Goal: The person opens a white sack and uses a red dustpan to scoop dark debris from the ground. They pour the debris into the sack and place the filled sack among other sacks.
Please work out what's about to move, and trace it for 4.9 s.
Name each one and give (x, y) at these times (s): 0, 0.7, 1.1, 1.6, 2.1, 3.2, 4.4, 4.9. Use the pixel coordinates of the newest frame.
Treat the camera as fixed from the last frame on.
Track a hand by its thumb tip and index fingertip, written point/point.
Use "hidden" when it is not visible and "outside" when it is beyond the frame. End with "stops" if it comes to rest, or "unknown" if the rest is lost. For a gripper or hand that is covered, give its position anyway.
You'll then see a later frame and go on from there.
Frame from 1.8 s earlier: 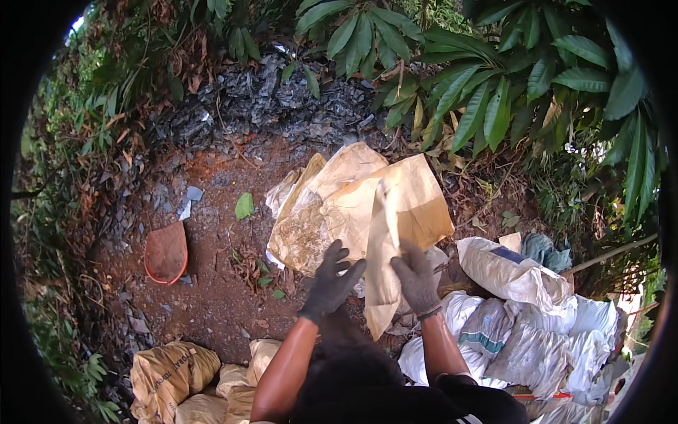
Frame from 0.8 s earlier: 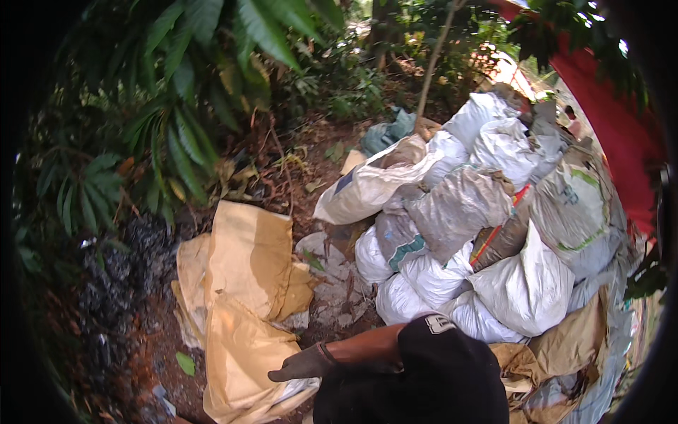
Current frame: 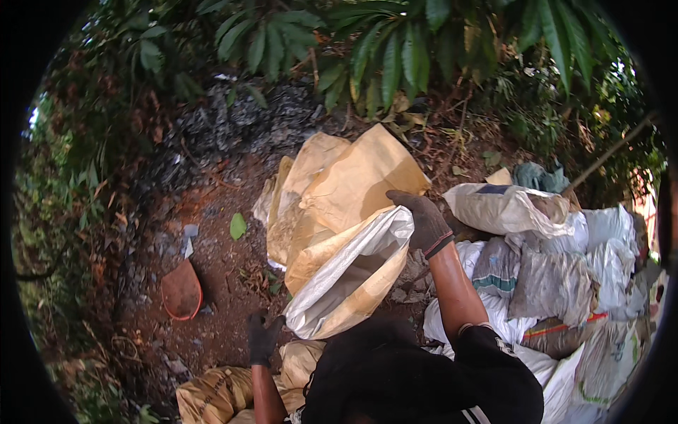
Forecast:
tan sack with white lining: (344, 270) (283, 345) (288, 381) (265, 402) (266, 393) outside outside (259, 403)
left hand: (278, 319)/(264, 312) (261, 362)/(263, 360) (281, 423)/(280, 416) (258, 402)/(260, 395) outside/(249, 415) outside/(288, 422) outside (266, 401)/(265, 394)
right hand: (389, 215)/(386, 200) (311, 322)/(319, 303) (303, 325)/(299, 324) (217, 380)/(203, 350) (272, 325)/(265, 331) (236, 411)/(232, 399) (228, 411)/(223, 404) (214, 400)/(200, 379)

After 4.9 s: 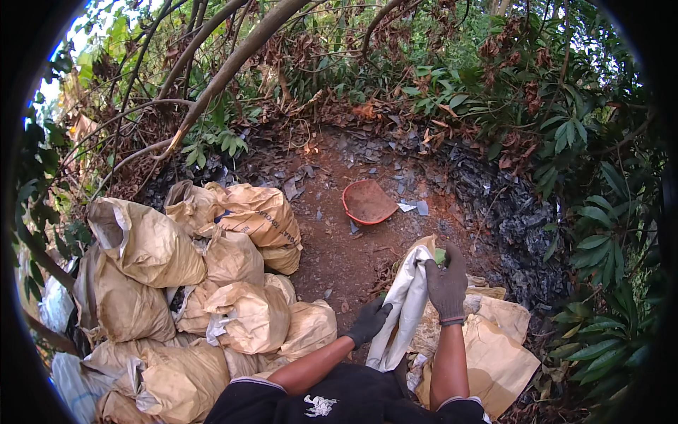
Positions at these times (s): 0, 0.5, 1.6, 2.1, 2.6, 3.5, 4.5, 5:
tan sack with white lining: (403, 302) (392, 311) (369, 297) (378, 293) (373, 308) (396, 281) (426, 304) (402, 300)
left hand: (390, 306)/(390, 303) (340, 287)/(352, 292) (370, 306)/(366, 303) (355, 296)/(360, 304) (325, 284)/(335, 282) (385, 279)/(384, 287) (383, 314)/(372, 278) (391, 298)/(388, 293)
right hand: (432, 265)/(445, 254) (453, 313)/(444, 310) (401, 308)/(396, 308) (391, 306)/(388, 307) (433, 303)/(423, 299) (432, 285)/(433, 287) (479, 262)/(473, 253) (421, 316)/(420, 313)

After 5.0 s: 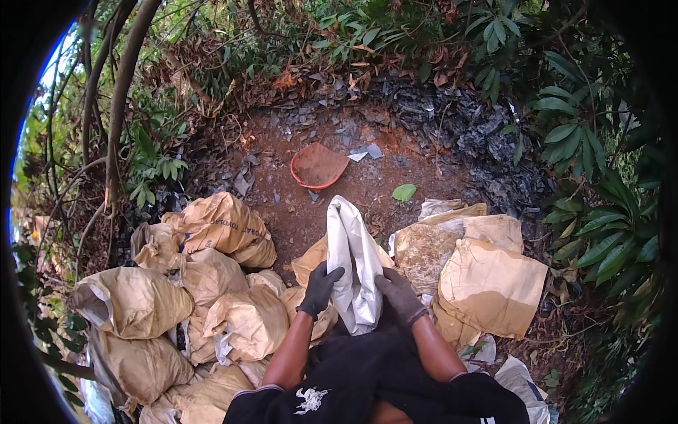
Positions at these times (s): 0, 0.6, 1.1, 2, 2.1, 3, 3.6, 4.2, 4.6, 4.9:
tan sack with white lining: (352, 265) (363, 281) (365, 246) (377, 232) (375, 235) (382, 265) (360, 258) (385, 266) (399, 294) (412, 294)
left hand: (338, 268)/(337, 262) (285, 276)/(287, 268) (355, 267)/(345, 252) (369, 254)/(355, 240) (368, 257)/(354, 243) (352, 266)/(345, 247) (321, 258)/(313, 246) (337, 269)/(331, 254) (342, 286)/(346, 262) (375, 285)/(376, 251)
right hand: (377, 275)/(378, 271) (433, 250)/(432, 240) (398, 246)/(430, 215) (378, 265)/(409, 236) (374, 268)/(406, 237) (400, 252)/(399, 229) (399, 273)/(415, 252) (362, 288)/(352, 275) (392, 296)/(398, 286) (364, 330)/(365, 322)

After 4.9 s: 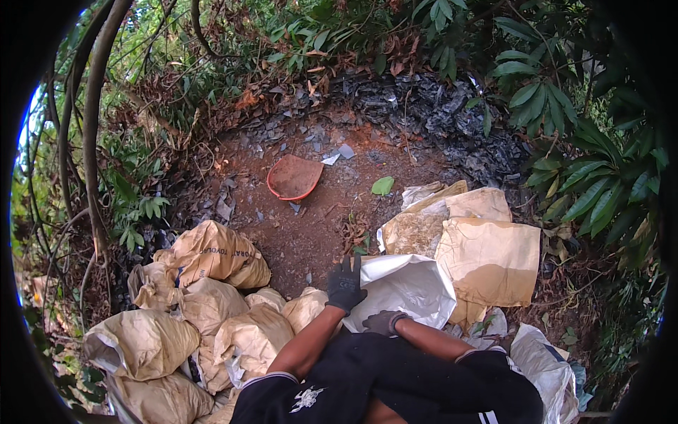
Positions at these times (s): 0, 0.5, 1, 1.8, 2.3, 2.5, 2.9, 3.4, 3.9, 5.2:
tan sack with white lining: (403, 291) (377, 286) (355, 285) (347, 271) (323, 279) (331, 269) (322, 207) (289, 134) (330, 155) (330, 155)
left hand: (363, 290)/(356, 257) (345, 250)/(345, 241) (331, 286)/(311, 251) (299, 288)/(294, 264) (277, 291)/(248, 279) (278, 295)/(249, 289) (276, 282)/(251, 286) (255, 228)/(235, 240) (250, 228)/(236, 239) (258, 212)/(255, 207)
right hand: (363, 335)/(363, 327) (365, 307)/(367, 309) (336, 344)/(332, 334) (391, 255)/(412, 225) (376, 257)/(379, 250) (385, 252)/(389, 247) (360, 203)/(365, 207) (314, 119)/(317, 124) (295, 149)/(296, 154) (281, 211)/(278, 207)

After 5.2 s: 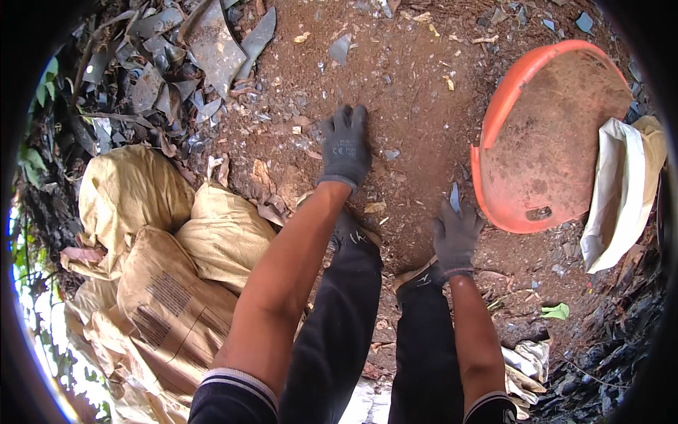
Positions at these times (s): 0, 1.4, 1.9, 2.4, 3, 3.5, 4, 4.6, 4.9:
red plastic dustpan: (549, 138) (549, 138) (549, 138) (513, 185) (261, 145) (285, 109) (297, 97) (289, 124) (289, 124)
small hammer: hidden hidden hidden hidden (530, 82) (530, 82) (542, 60) (526, 66) (526, 66)
metal hand rake with white handle: hidden hidden hidden (577, 72) (577, 72) (577, 72) (577, 72) (572, 67) (591, 27)
left hand: (363, 140)/(362, 106) (326, 140)/(329, 127) (81, 78)/(77, 103) (379, 234)/(353, 199) (200, 241)/(220, 229) (229, 205)/(245, 204) (231, 172)/(204, 166) (80, 283)/(61, 258) (76, 317)/(64, 298)
right hand: (441, 226)/(446, 199) (329, 81)/(333, 64) (467, 200)/(424, 185) (499, 301)/(501, 277) (286, 145)/(317, 143) (305, 31)/(337, 8) (564, 111)/(583, 109) (565, 73)/(568, 60) unknown

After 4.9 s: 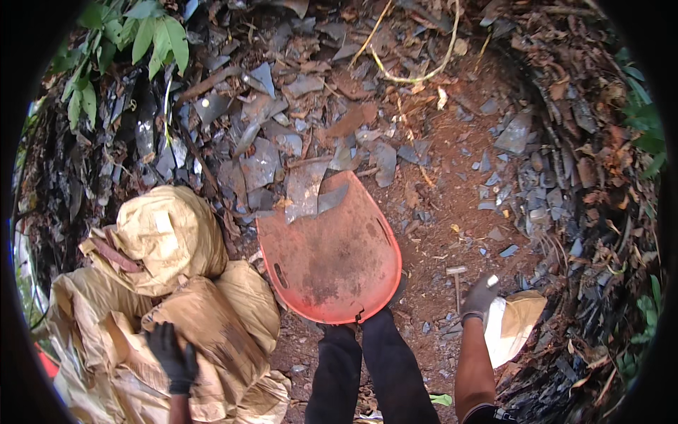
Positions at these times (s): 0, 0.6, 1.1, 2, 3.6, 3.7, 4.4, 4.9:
metal hand rake with white handle: (494, 279) (424, 180) (384, 197) (327, 202) (359, 129) (370, 109) (334, 164) (292, 160)
left hand: (186, 343)/(168, 324) (166, 343)/(152, 325) (162, 340)/(149, 323) (161, 338)/(148, 319) unknown
right hand: (487, 272)/(485, 276) (400, 174)/(391, 179) (338, 183)/(344, 194) (281, 229)/(292, 230) (296, 141)/(297, 145) (299, 128)/(302, 130) (283, 183)/(286, 190) (250, 192)/(261, 197)

